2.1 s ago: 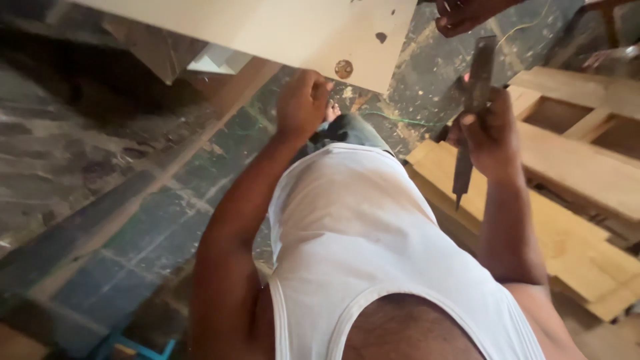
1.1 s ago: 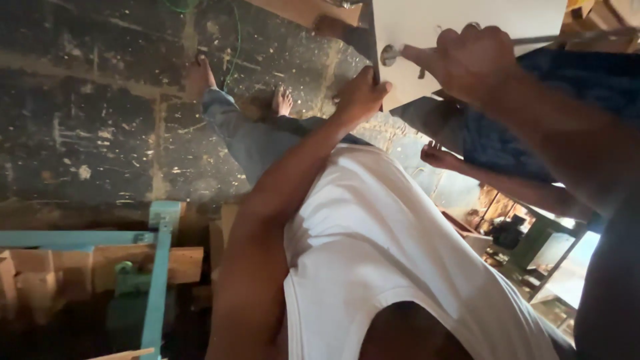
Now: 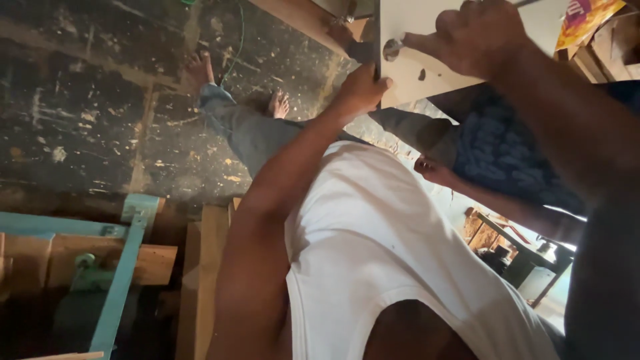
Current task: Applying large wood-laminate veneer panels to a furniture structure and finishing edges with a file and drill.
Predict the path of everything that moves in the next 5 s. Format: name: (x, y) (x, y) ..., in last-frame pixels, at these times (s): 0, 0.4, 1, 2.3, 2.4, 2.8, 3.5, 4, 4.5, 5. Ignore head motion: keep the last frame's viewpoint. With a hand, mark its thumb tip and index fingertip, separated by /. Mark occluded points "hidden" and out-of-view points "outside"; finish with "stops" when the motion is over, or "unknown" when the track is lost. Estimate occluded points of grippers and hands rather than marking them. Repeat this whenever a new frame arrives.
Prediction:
long metal file: (480, 17) (463, 15) (407, 33) (482, 165) (475, 165) (408, 139) (332, 176) (360, 78) (389, 21) (391, 45)
white laminated panel: (440, 55) (441, 60) (432, 62) (454, 6) outside outside outside outside outside outside
left hand: (391, 78)/(383, 75) (392, 76)/(384, 74) (388, 77)/(384, 73) (401, 44)/(406, 33) (399, 34)/(404, 26) (411, 20)/(421, 39) (389, 20)/(413, 37) outside/(422, 3) outside/(404, 12) outside/(410, 12)
right hand: (436, 44)/(411, 39) (441, 34)/(413, 28) (432, 28)/(422, 14) (466, 137)/(467, 127) (460, 135)/(460, 126) (418, 113)/(412, 116) (354, 134)/(348, 143) (400, 47)/(400, 65) (429, 19)/(407, 38) (417, 21)/(409, 47)

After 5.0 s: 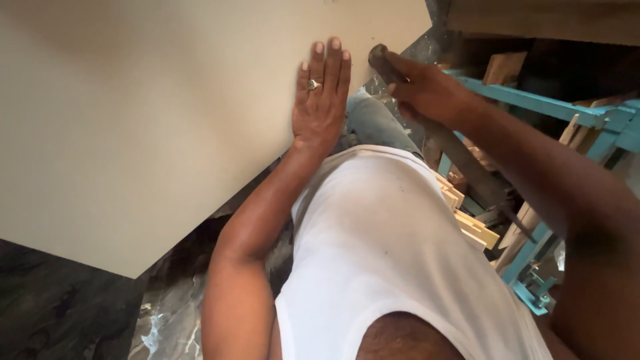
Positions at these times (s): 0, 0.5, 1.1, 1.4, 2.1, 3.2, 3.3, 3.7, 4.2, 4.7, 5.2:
long metal file: (448, 143) (471, 130) (478, 96) (487, 77) (539, 93) (535, 106) (504, 115) (447, 144) (424, 152) (448, 146) (479, 116)
white laminated panel: (160, 95) (155, 104) (158, 115) (155, 114) (259, 121) (240, 115) (212, 110) hidden hidden hidden hidden
left hand: (336, 84)/(343, 51) (337, 80)/(341, 51) (338, 84)/(341, 51) (337, 85)/(341, 49) (369, 82)/(352, 60) (365, 101)/(357, 54) (346, 93)/(350, 53) (339, 83)/(346, 52) stops
right hand: (392, 91)/(389, 52) (400, 88)/(389, 50) (424, 90)/(379, 54) (431, 73)/(391, 46) (505, 89)/(491, 58) (489, 93)/(480, 49) (458, 93)/(444, 52) (399, 79)/(384, 60) (382, 82)/(376, 62) (386, 82)/(378, 57) (407, 86)/(386, 44)

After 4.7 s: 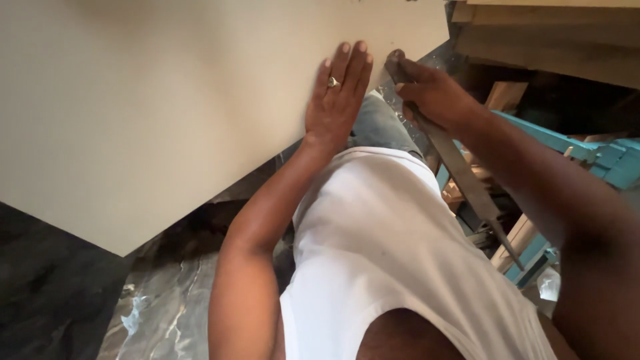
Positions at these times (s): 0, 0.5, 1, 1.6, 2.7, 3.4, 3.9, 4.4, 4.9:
long metal file: (452, 156) (483, 132) (498, 88) (585, 95) (422, 91) (434, 67) (464, 28) (497, 44) (552, 34)
white laminated panel: hidden hidden hidden hidden (126, 25) (148, 67) (199, 81) (194, 12) (298, 35)
left hand: (355, 87)/(367, 55) (351, 87)/(363, 57) (351, 90)/(362, 57) (398, 74)/(395, 61) (82, 242)/(80, 268) (95, 258)/(114, 257) (157, 265)/(177, 268) (233, 223)/(238, 217) (300, 132)/(301, 124)
right hand: (399, 89)/(394, 65) (418, 96)/(402, 55) (445, 82)/(396, 61) (543, 86)/(536, 47) (392, 100)/(383, 79) (407, 77)/(398, 61) (428, 36)/(425, 11) (464, 44)/(453, 21) (523, 34)/(529, 22)

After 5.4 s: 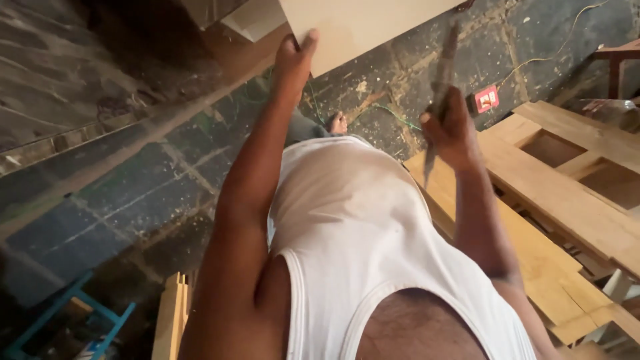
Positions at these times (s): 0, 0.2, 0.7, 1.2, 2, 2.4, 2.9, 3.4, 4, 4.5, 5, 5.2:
long metal file: (440, 100) (409, 116) (410, 90) (415, 102) (425, 103) (437, 90) (444, 71) (458, 37) outside outside outside outside
white laminated panel: (360, 22) (360, 20) (350, 22) (363, 17) (366, 14) (364, 20) (379, 1) outside outside outside outside outside
left hand: (315, 37)/(310, 47) (326, 46)/(312, 39) (327, 48)/(314, 43) (325, 49)/(310, 41) (326, 48)/(312, 42) (328, 52)/(316, 43) (327, 46)/(316, 39) (321, 45)/(310, 48) (318, 49)/(310, 53) stops
right hand: (420, 122)/(429, 105) (396, 116)/(403, 89) (406, 94)/(396, 62) (406, 96)/(390, 66) (414, 97)/(393, 66) (427, 87)/(400, 64) (431, 66)/(401, 50) (436, 42)/(405, 25) (453, 35)/(395, 17) outside/(390, 9) outside/(387, 4) outside/(385, 5)

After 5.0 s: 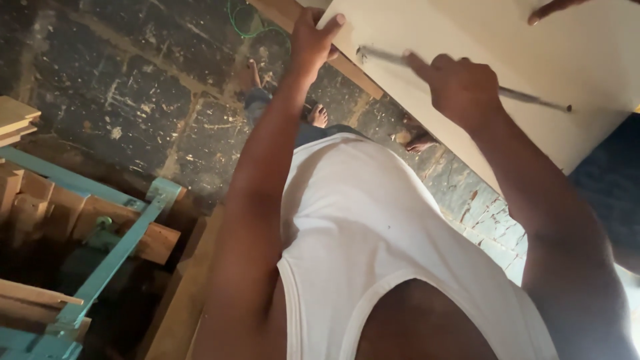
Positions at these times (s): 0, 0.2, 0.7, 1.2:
long metal file: (463, 80) (456, 72) (464, 61) (464, 58)
right hand: (439, 77)/(411, 54) (439, 76)/(408, 55) (445, 65)/(410, 44) (446, 64)/(410, 43)

